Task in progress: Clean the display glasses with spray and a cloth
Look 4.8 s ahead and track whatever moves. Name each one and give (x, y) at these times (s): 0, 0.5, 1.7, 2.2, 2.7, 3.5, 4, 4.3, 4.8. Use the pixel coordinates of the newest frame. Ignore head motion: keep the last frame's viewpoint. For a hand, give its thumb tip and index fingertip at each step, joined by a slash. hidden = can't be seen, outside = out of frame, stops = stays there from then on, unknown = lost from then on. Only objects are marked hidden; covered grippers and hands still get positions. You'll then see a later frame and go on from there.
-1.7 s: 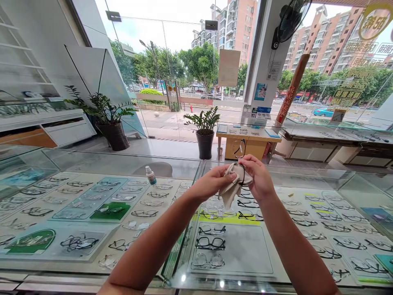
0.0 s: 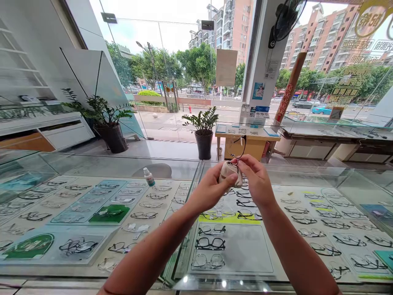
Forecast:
black thin-framed glasses: (237, 164) (235, 162) (238, 164) (238, 167) (238, 168) (239, 168) (236, 166) (251, 162) (246, 162)
beige cleaning cloth: (229, 175) (228, 173) (230, 175) (226, 183) (228, 181) (228, 186) (227, 183) (230, 179) (206, 164)
left hand: (239, 173)/(238, 172) (238, 177)/(238, 171) (239, 179)/(239, 173) (232, 171)/(235, 181) (235, 170)/(229, 185) (236, 178)/(236, 187) (236, 166)/(232, 181) (224, 157)/(227, 166) (200, 150)/(194, 150)
right hand: (238, 160)/(233, 162) (235, 163)/(229, 163) (238, 164)/(232, 166) (239, 168)/(233, 170) (238, 168)/(232, 167) (240, 167)/(235, 168) (236, 165)/(234, 171) (249, 158)/(246, 161) (248, 160)/(247, 165)

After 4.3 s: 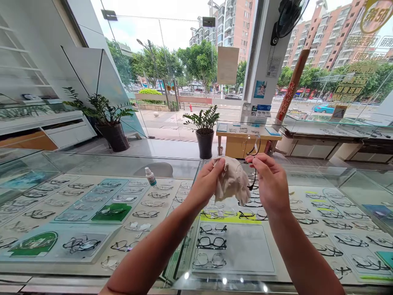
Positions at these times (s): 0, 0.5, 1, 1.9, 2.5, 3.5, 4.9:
black thin-framed glasses: (254, 164) (249, 163) (242, 169) (241, 181) (232, 161) stops
beige cleaning cloth: (232, 180) (207, 165) (204, 183) (214, 175) (205, 180) stops
left hand: (226, 158)/(229, 167) (201, 151)/(195, 150) (214, 155)/(209, 160) (239, 191)/(229, 164) (226, 167)/(212, 154) (225, 164)/(212, 150) (226, 166)/(212, 151)
right hand: (252, 160)/(249, 163) (250, 161)/(250, 167) (248, 168)/(248, 173) (247, 176)/(249, 182) (243, 168)/(253, 150) (242, 167)/(251, 152) (242, 167)/(249, 151)

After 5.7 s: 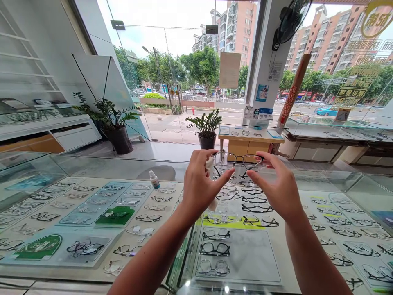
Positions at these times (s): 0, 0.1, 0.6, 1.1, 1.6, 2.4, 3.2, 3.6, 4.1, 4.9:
black thin-framed glasses: (238, 163) (238, 163) (238, 162) (236, 155) (238, 155) (240, 172) (242, 174) (242, 173) (253, 164) (237, 174)
beige cleaning cloth: (211, 180) (212, 180) (211, 179) (203, 166) (207, 173) (220, 174) (217, 196) (216, 195) (213, 201) (214, 206)
left hand: (232, 169)/(219, 153) (231, 169)/(219, 153) (233, 168)/(218, 151) (228, 164)/(210, 148) (230, 164)/(213, 147) (236, 180)/(234, 157) (238, 186)/(237, 158) (237, 183)/(236, 153) (233, 168)/(234, 162) (235, 180)/(242, 168)
right hand: (247, 171)/(256, 154) (247, 170)/(256, 154) (249, 170)/(257, 153) (268, 159)/(267, 150) (269, 157)/(264, 154) (249, 175)/(246, 179) (247, 179)/(246, 182) (246, 177)/(243, 181) (263, 167)/(262, 162) (242, 178)/(242, 182)

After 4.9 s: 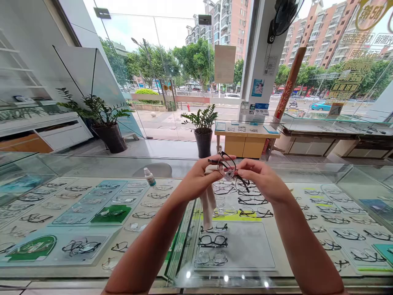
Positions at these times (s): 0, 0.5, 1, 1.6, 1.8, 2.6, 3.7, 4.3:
black thin-framed glasses: (231, 168) (242, 157) (229, 162) (225, 185) (227, 188) (228, 193) hidden hidden
beige cleaning cloth: (208, 199) (210, 202) (213, 198) hidden hidden hidden (205, 201) (214, 216)
left hand: (228, 174)/(235, 162) (231, 174)/(228, 174) (233, 165)/(228, 166) (223, 185)/(223, 186) (224, 191)/(223, 191) (222, 197)/(221, 197) (227, 184)/(222, 186) (223, 185)/(221, 188)
right hand: (236, 172)/(236, 175) (245, 158)/(243, 159) (232, 171)/(225, 167) (291, 157)/(298, 172) (310, 172)/(307, 181) (298, 170)/(300, 180) (293, 168)/(296, 181) (230, 192)/(232, 196)

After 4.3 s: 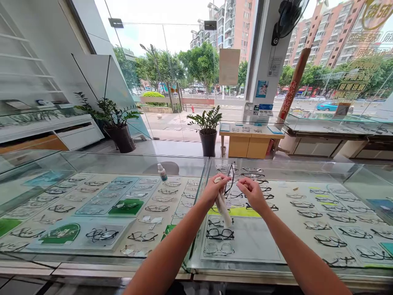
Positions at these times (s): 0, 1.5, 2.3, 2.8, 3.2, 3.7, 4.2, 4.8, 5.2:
dark thin-framed glasses: (230, 179) (236, 184) (239, 183) (235, 177) (234, 180) (236, 180) (245, 176) stops
beige cleaning cloth: (222, 205) (223, 204) (225, 205) (222, 194) (225, 199) (225, 199) (207, 201) (196, 196) (196, 196)
left hand: (231, 177)/(228, 181) (237, 183)/(235, 187) (240, 187)/(237, 190) (222, 171)/(221, 173) (235, 182)/(233, 183) (237, 184)/(237, 187) (210, 174)/(207, 174) (184, 163)/(168, 156) (176, 170)/(169, 167)
right hand: (237, 183)/(238, 188) (240, 182)/(241, 186) (241, 183)/(244, 190) (249, 176)/(250, 181) (236, 189)/(234, 180) (234, 189)/(233, 184) (239, 185)/(238, 182) stops

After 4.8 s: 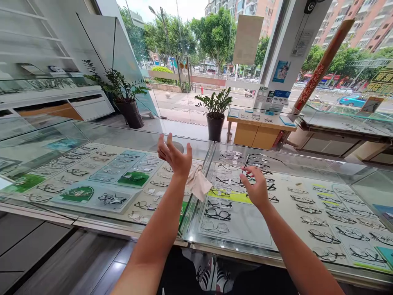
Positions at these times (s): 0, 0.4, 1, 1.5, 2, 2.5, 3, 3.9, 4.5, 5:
dark thin-framed glasses: (249, 166) (251, 165) (250, 165) (251, 167) (253, 164) (245, 169) (244, 174) (239, 177) (251, 171) (250, 172)
small spray bottle: (168, 151) (168, 151) (168, 151) (169, 153) (196, 154) (217, 168) (220, 169) (227, 173) (224, 169) (200, 163)
left hand: (188, 145)/(172, 135) (180, 151)/(173, 147) (177, 152)/(173, 149) (174, 156)/(164, 149) (193, 142)/(200, 156) (216, 152)/(216, 174) (222, 157)/(223, 174) (232, 165)/(227, 181) (227, 161)/(224, 175) unknown
right hand: (242, 175)/(241, 171) (243, 174)/(243, 170) (243, 175)/(244, 170) (244, 174)/(244, 170) (246, 172)/(246, 168) (243, 173)/(240, 174) (242, 176)/(239, 180) (239, 179)/(235, 183) (251, 170)/(248, 174) (251, 170)/(247, 172)

